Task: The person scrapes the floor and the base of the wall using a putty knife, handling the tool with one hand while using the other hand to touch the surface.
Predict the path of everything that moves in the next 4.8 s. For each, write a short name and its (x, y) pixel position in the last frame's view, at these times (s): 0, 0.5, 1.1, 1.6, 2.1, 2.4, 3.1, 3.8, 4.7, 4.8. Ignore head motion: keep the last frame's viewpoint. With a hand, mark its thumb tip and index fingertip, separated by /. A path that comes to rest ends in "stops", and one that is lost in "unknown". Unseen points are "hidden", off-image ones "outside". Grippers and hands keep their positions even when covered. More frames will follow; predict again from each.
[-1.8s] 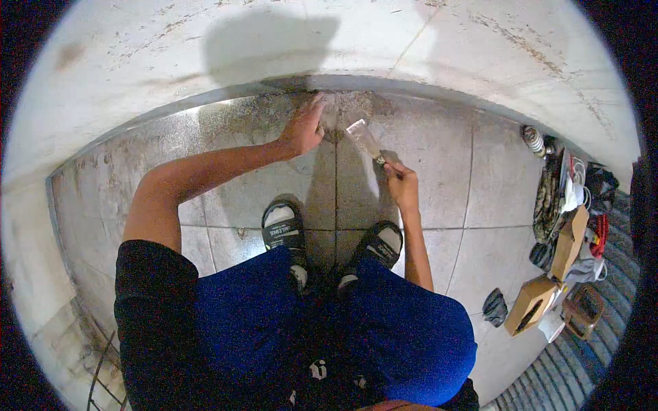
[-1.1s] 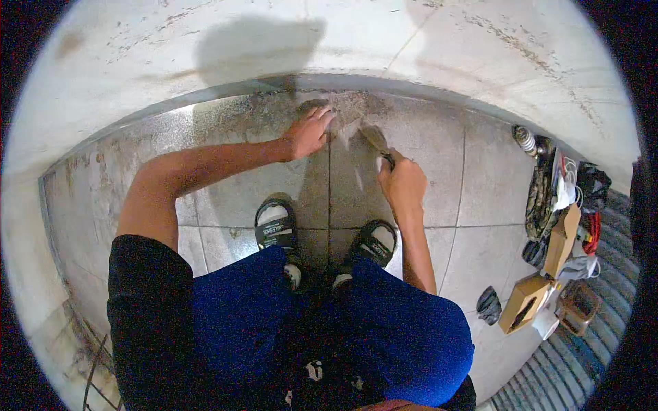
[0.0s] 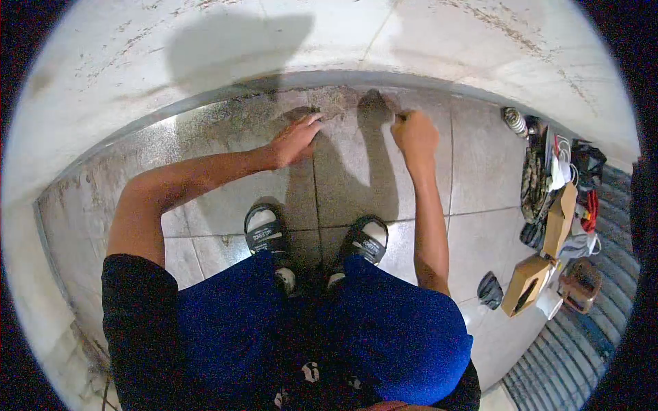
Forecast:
metal putty knife with dark handle: (394, 110) (378, 116) (359, 138) (358, 125) (327, 128) (243, 116) (212, 115) (204, 118) (201, 130) (212, 135)
left hand: (314, 143)/(323, 125) (319, 144)/(333, 124) (348, 136)/(360, 121) (339, 132)/(347, 125) (312, 160)/(314, 137) (258, 201)/(254, 181) (230, 221)/(225, 207) (226, 229)/(221, 214) (229, 234)/(223, 218) (232, 231)/(225, 215)
right hand: (398, 119)/(402, 118) (385, 128)/(389, 129) (355, 154)/(361, 144) (359, 131)/(361, 128) (325, 148)/(328, 139) (257, 132)/(256, 120) (219, 120)/(219, 114) (214, 121)/(214, 115) (221, 141)/(211, 130) (233, 149)/(222, 137)

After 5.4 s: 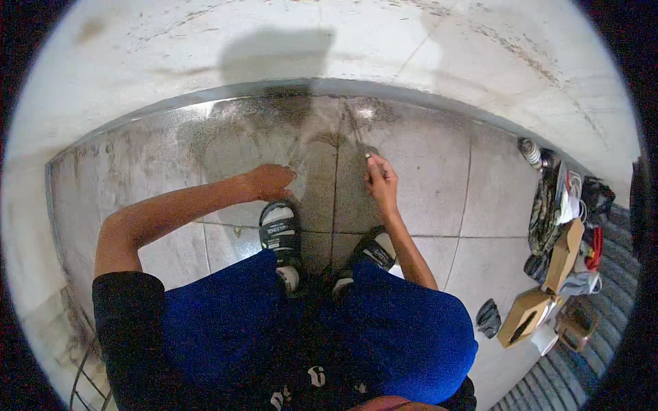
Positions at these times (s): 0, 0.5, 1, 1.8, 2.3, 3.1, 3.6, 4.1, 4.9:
metal putty knife with dark handle: (362, 142) (261, 118) (226, 107) (204, 114) (273, 133) (381, 137) (360, 134) (362, 144) (376, 151)
left hand: (289, 195)/(288, 178) (251, 217)/(247, 203) (242, 224)/(239, 209) (234, 243)/(229, 230) (258, 216)/(258, 195) (292, 195)/(293, 180) (286, 202)/(285, 190) (292, 200)/(290, 187) (290, 204)/(292, 184)
right hand: (368, 161)/(366, 156) (274, 126)/(272, 119) (236, 113)/(236, 110) (219, 115)/(220, 109) (302, 151)/(295, 138) (386, 161)/(392, 147) (369, 159)/(370, 143) (370, 167)/(371, 152) (383, 170)/(385, 154)

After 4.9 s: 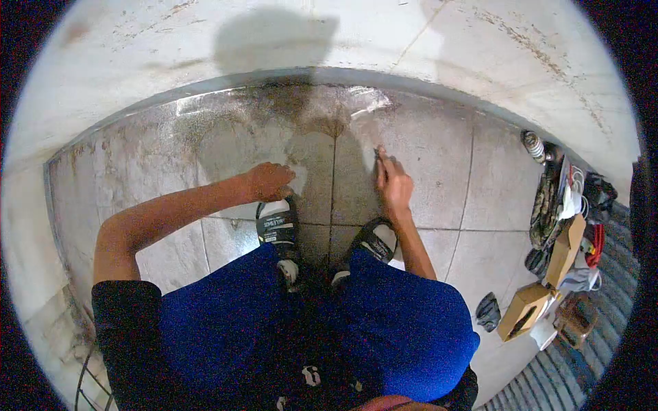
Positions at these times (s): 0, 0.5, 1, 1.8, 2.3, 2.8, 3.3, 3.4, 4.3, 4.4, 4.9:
metal putty knife with dark handle: (375, 142) (373, 132) (364, 136) (256, 118) (192, 106) (188, 109) (276, 131) (324, 136) (367, 141) (365, 146) (355, 150)
left hand: (287, 196)/(289, 176) (311, 171)/(314, 142) (340, 146)/(338, 112) (287, 196)/(287, 186) (218, 220)/(218, 215) (215, 217)/(214, 211) (263, 186)/(260, 177) (272, 176)/(268, 163) (311, 167)/(312, 150) (319, 163)/(320, 141) (348, 152)/(355, 136)
right hand: (382, 161)/(384, 144) (383, 161)/(389, 141) (366, 155)/(365, 137) (271, 127)/(270, 119) (202, 110)/(205, 106) (205, 117)/(203, 107) (299, 153)/(290, 137) (341, 167)/(341, 149) (378, 168)/(378, 150) (373, 176)/(374, 155) (350, 163)/(354, 148)

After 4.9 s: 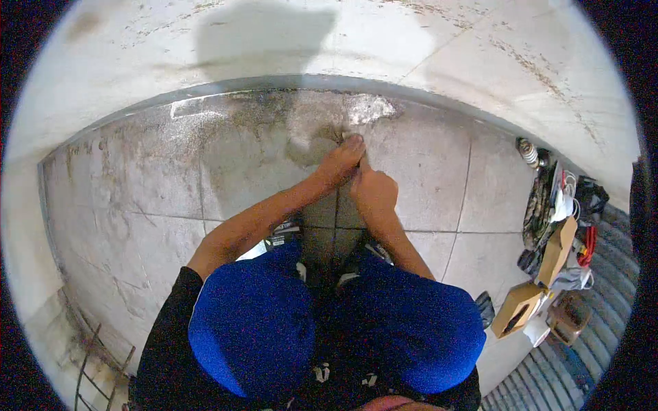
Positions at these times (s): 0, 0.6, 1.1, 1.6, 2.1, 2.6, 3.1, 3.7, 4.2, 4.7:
metal putty knife with dark handle: (362, 157) (361, 148) (362, 151) (364, 151) (362, 151) (366, 139) (363, 141) (361, 138) (359, 119) (364, 134)
left hand: (354, 158)/(361, 142) (356, 152)/(362, 140) (357, 155)/(363, 137) (359, 153)/(364, 135) (358, 153)/(364, 137) (359, 142)/(367, 128) (359, 142)/(363, 131) (359, 136)/(364, 123) (359, 126)/(364, 111) (348, 122)/(357, 109)
right hand: (358, 170)/(362, 155) (360, 163)/(365, 156) (361, 175)/(365, 159) (362, 167)/(366, 153) (357, 164)/(362, 155) (359, 157)/(364, 152) (357, 152)/(361, 152) (355, 151)/(361, 145) (354, 137)/(360, 134) (366, 140)/(369, 134)

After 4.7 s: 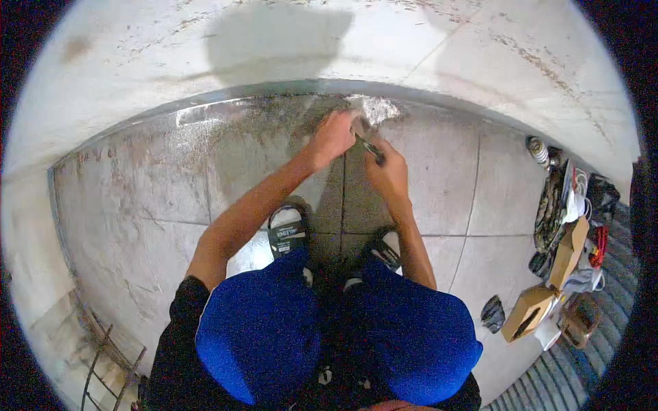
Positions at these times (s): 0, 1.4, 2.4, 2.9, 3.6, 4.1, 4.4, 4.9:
metal putty knife with dark handle: (367, 139) (374, 154) (376, 142) (379, 166) (375, 152) (375, 141) (374, 137) (372, 151)
left hand: (350, 127)/(360, 113) (366, 157)/(369, 138) (348, 148)/(346, 124) (371, 169)/(380, 148) (371, 155)/(377, 142) (371, 151)/(381, 138) (369, 146)/(368, 140) (371, 150)/(374, 145)
right hand: (368, 145)/(372, 138) (370, 169)/(375, 166) (375, 170)/(378, 153) (379, 186)/(382, 175) (370, 168)/(375, 169) (370, 156)/(377, 157) (369, 151)/(376, 150) (366, 165)/(372, 164)

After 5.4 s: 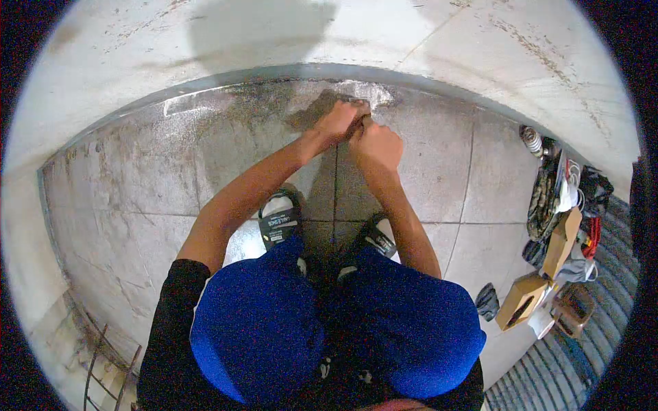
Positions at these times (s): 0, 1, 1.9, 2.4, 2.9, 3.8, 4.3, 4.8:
metal putty knife with dark handle: (365, 118) (364, 108) (362, 120) (362, 123) (354, 115) (374, 133) (373, 122) (374, 127)
left hand: (365, 122)/(372, 114) (362, 111)/(369, 98) (358, 127)/(358, 117) (359, 126)/(361, 117) (355, 116)/(363, 103) (373, 136)/(378, 127) (369, 126)/(379, 114) (362, 136)/(370, 111)
right hand: (359, 132)/(365, 130) (360, 123)/(365, 123) (359, 132)/(361, 128) (358, 132)/(361, 129) (349, 130)/(356, 133) (369, 145)/(374, 147) (369, 141)/(375, 131) (382, 146)/(383, 137)

